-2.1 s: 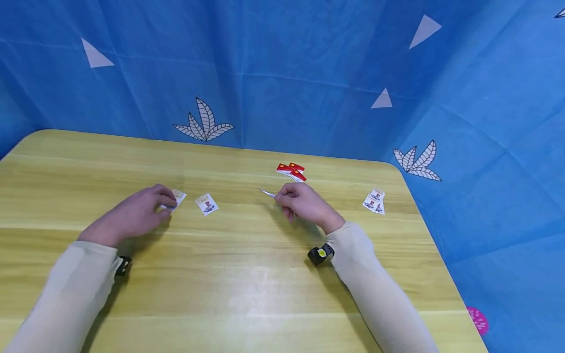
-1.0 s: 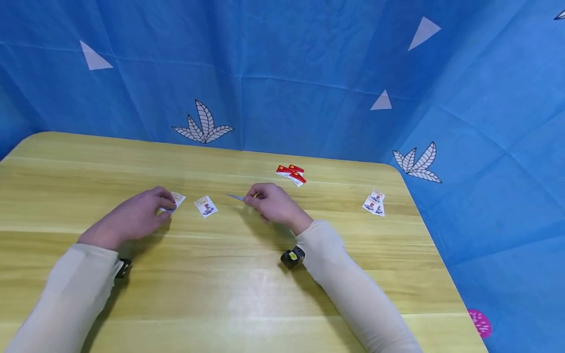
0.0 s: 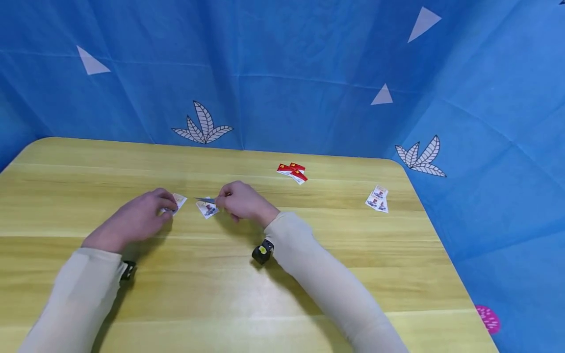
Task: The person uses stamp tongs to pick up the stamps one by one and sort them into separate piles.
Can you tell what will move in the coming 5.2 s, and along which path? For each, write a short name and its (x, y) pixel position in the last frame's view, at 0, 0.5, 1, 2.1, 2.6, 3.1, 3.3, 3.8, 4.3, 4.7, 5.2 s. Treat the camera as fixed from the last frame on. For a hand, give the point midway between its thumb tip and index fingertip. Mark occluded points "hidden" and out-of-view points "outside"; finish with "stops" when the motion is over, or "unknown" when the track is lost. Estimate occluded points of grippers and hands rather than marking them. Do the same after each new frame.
metal stamp tongs: (212, 201) (201, 203) (198, 202) (201, 197) (210, 192) (231, 184) (239, 182) (262, 182) (269, 186) (275, 187) (284, 190)
white illustrated stamp: (177, 202) (177, 202) (177, 202) (178, 197) (186, 191) (204, 180) (212, 179) (235, 178) (243, 180) (249, 183) (259, 187)
left hand: (179, 212) (180, 211) (180, 211) (182, 205) (186, 206) (200, 210) (205, 211) (207, 216) stops
right hand: (220, 205) (209, 206) (207, 205) (210, 202) (218, 196) (238, 189) (247, 188) (268, 188) (276, 190) (282, 192) (292, 194)

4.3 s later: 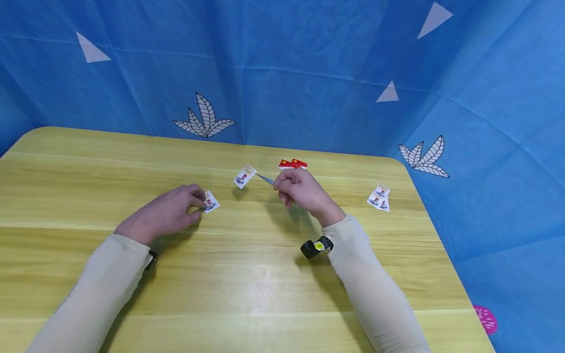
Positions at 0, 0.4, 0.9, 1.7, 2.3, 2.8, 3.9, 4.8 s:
metal stamp tongs: (271, 182) (277, 184) (286, 186) (305, 192) (321, 196) (330, 197) (369, 196) (391, 197)
white illustrated stamp: (245, 176) (251, 179) (260, 183) (280, 188) (294, 192) (303, 192) (342, 188) (368, 186)
right hand: (278, 186) (284, 188) (293, 191) (313, 196) (328, 200) (337, 201) (374, 201) (394, 199)

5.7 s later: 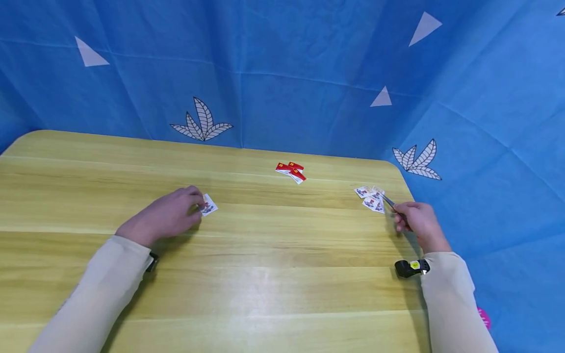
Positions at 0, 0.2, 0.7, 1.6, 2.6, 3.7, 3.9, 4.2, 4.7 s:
metal stamp tongs: (391, 204) (393, 202) (365, 199) (314, 205) (258, 199) (236, 207) stops
right hand: (393, 207) (395, 205) (369, 203) (321, 208) (266, 205) (245, 210) stops

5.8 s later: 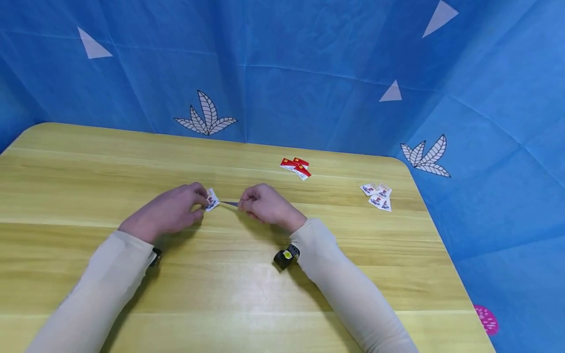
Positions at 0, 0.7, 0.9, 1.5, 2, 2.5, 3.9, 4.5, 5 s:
metal stamp tongs: (234, 204) (253, 201) (260, 201) (290, 200) (316, 200) (319, 203) (354, 209) (361, 211) (374, 213)
white illustrated stamp: (211, 200) (227, 195) (233, 194) (264, 191) (291, 189) (295, 191) (330, 195) (337, 197) (351, 196)
left hand: (210, 208) (193, 198) (190, 198) (185, 200) stops
right hand: (242, 207) (261, 205) (269, 206) (298, 204) (323, 205) (327, 207) (360, 214) (366, 216) (379, 218)

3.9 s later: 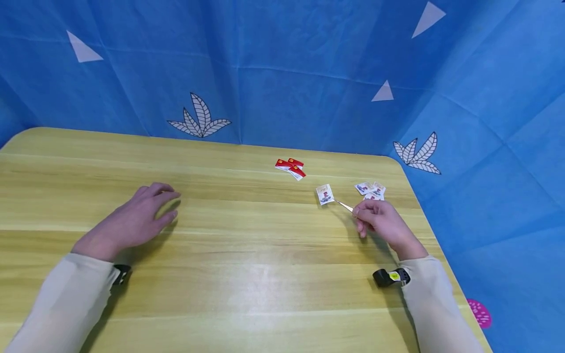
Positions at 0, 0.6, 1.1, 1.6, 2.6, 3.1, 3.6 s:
metal stamp tongs: (349, 208) (355, 209) (368, 211) (385, 210) (399, 214) (403, 228) (409, 248)
white illustrated stamp: (325, 194) (331, 196) (345, 195) (363, 194) (368, 198) stops
right hand: (354, 213) (361, 214) (373, 216) (389, 216) (401, 219) (407, 236) (408, 243)

